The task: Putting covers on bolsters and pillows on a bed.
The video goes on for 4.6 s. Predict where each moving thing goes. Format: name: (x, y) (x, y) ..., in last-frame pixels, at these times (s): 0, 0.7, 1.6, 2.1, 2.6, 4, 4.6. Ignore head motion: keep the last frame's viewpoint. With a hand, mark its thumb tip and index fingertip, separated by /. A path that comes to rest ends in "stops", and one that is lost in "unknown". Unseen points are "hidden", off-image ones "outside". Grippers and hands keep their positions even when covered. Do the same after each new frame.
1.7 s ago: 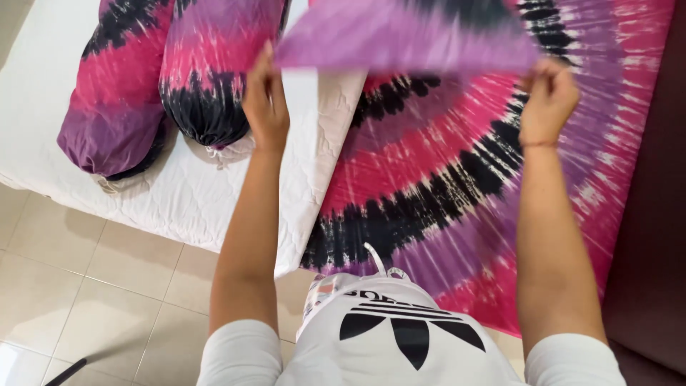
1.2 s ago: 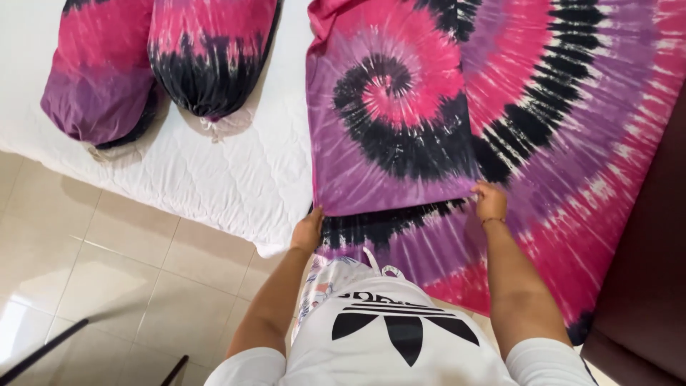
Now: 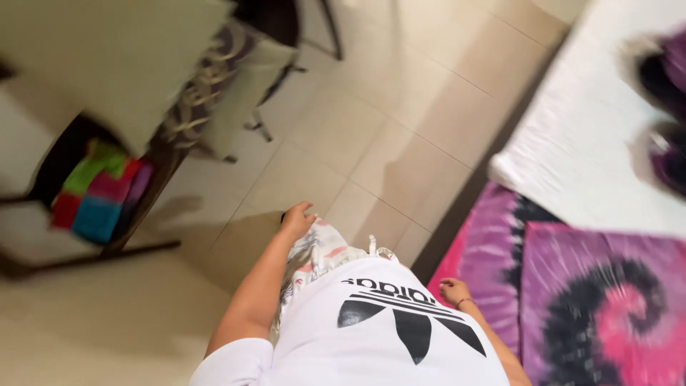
pink, purple and black tie-dye pillowcase: (616, 311) (616, 311) (616, 311) (616, 311) (616, 311) (616, 311) outside
olive green pillow: (113, 59) (113, 59) (123, 110) (171, 57) (386, 267) outside (543, 374)
left hand: (317, 216)/(313, 205) (170, 210)/(180, 222) (202, 199)/(232, 199) (136, 163)/(167, 141) (349, 199)/(363, 212) (544, 332)/(526, 323) (594, 308)/(615, 316)
right hand: (440, 285)/(438, 281) (253, 171)/(249, 167) (162, 84)/(179, 89) (268, 74)/(264, 66) (390, 231)/(390, 220) outside outside

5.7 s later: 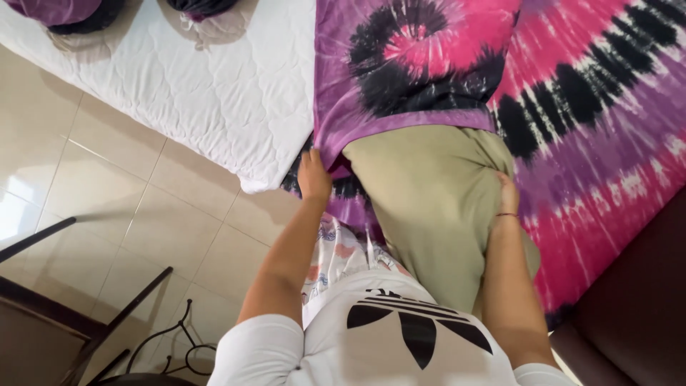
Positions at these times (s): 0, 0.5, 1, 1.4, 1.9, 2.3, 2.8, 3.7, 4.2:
pink, purple and black tie-dye pillowcase: (413, 59) (423, 58) (427, 61) (443, 69) (431, 70) (429, 57) (464, 12) (458, 68) (477, 108)
olive green pillow: (434, 204) (446, 212) (479, 240) (488, 241) (484, 214) (481, 204) (506, 242) (446, 212) (459, 228)
left hand: (322, 172)/(317, 151) (386, 180)/(386, 174) (463, 131)/(479, 114) (503, 200)/(502, 197) (368, 150)/(350, 138) (372, 134)/(372, 131) (467, 107)/(475, 100) (412, 148)/(410, 142) (403, 214)/(395, 209)
right hand: (499, 171)/(493, 170) (482, 179)/(482, 190) (458, 185)/(471, 177) (466, 176)/(456, 178) (404, 223)/(438, 199) (464, 201)/(468, 166) (552, 174)/(542, 175) (483, 168)/(474, 168) (515, 180)/(507, 179)

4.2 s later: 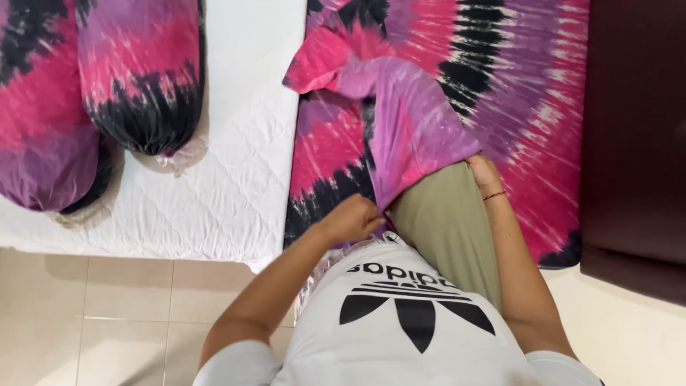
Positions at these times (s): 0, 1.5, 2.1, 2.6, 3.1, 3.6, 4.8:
pink, purple and black tie-dye pillowcase: (402, 113) (316, 108) (312, 107) (324, 109) (338, 127) (366, 96) (385, 100)
olive green pillow: (439, 214) (390, 190) (403, 206) (415, 207) (423, 212) (417, 191) (369, 187)
left hand: (380, 223)/(372, 222) (325, 194)/(323, 182) (378, 142)/(375, 142) (399, 145)/(396, 146) (432, 203)/(434, 193) (318, 166)/(312, 141) (305, 175)/(304, 173)
right hand: (462, 154)/(456, 156) (418, 152)/(447, 144) (385, 208)/(386, 185) (378, 229)/(371, 210) (415, 194)/(419, 166) (460, 163)/(465, 146) (416, 189)/(440, 165)

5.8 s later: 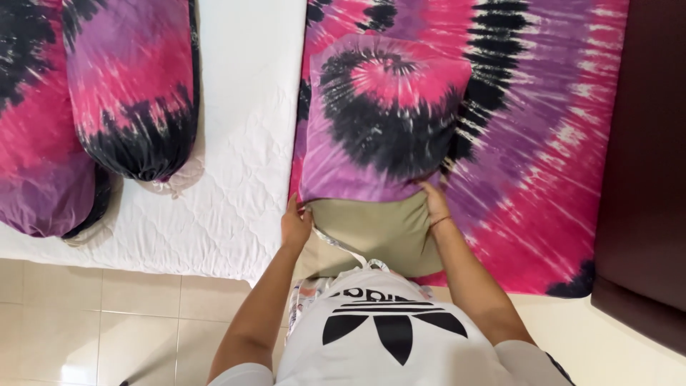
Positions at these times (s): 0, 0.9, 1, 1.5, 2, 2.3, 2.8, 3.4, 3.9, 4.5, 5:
pink, purple and black tie-dye pillowcase: (384, 116) (393, 99) (393, 99) (392, 109) (396, 114) (396, 123) (387, 130) (476, 95) (410, 99) (407, 107) (400, 116)
olive green pillow: (373, 209) (401, 186) (401, 186) (398, 199) (406, 204) (400, 218) (401, 231) (489, 198) (415, 184) (401, 209) (410, 212)
left hand: (309, 211)/(295, 193) (333, 209)/(324, 192) (333, 209)/(324, 192) (368, 194)/(351, 159) (341, 218)/(340, 196) (329, 199)/(326, 180) (317, 244)/(312, 222) (345, 216)/(338, 199) (347, 214)/(339, 199) (380, 206)/(359, 169) (356, 222)/(354, 191)
right hand: (421, 182)/(413, 182) (364, 211)/(361, 207) (382, 189)/(377, 177) (395, 196)/(401, 197) (475, 167)/(470, 153) (466, 230)/(457, 210) (458, 168)/(447, 176) (517, 123)/(529, 96) (367, 201)/(351, 192) (394, 205)/(395, 202) (476, 167)/(474, 151)

